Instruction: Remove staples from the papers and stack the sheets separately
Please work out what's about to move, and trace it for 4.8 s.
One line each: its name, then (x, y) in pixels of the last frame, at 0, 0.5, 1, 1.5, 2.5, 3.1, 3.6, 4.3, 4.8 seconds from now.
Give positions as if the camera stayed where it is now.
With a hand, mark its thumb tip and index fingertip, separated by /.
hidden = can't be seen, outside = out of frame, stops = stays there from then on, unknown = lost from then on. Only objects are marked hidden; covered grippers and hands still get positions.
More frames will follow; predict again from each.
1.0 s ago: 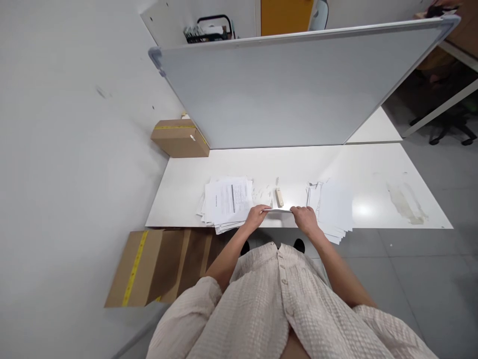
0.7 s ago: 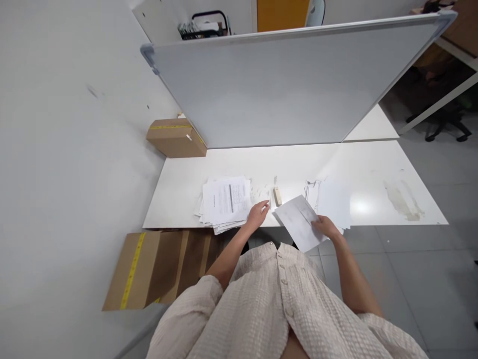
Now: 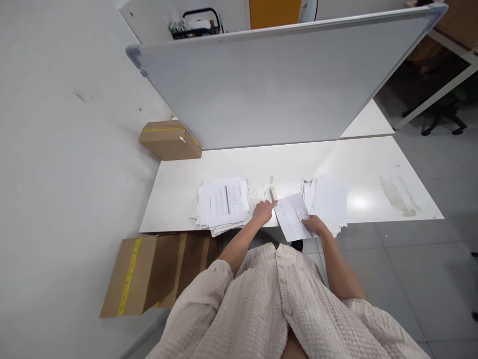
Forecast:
white paper set with faint print: (293, 217) (298, 216) (328, 205) stops
printed sheet with dark-striped table: (226, 201) (226, 201) (226, 201) (226, 201) (268, 211) (265, 213) (256, 218) (272, 212) (272, 211)
printed sheet with lines of text: hidden hidden hidden hidden (225, 202) (222, 201) (254, 215) (272, 211) (272, 210)
left hand: (268, 209)/(277, 201) (267, 211)/(276, 201) (239, 216)/(232, 203) (235, 214)/(235, 210) (238, 221)/(238, 216) (227, 214)/(229, 215) (263, 238)/(267, 237) (260, 216)/(263, 214) (263, 214)/(265, 210)
right hand: (302, 221)/(302, 221) (308, 220)/(308, 219) (336, 207)/(346, 203) (268, 214)/(268, 210) (273, 208)/(271, 208) (269, 208)/(268, 208) (259, 212)/(258, 211) (279, 213)/(276, 211) (279, 212)/(278, 210)

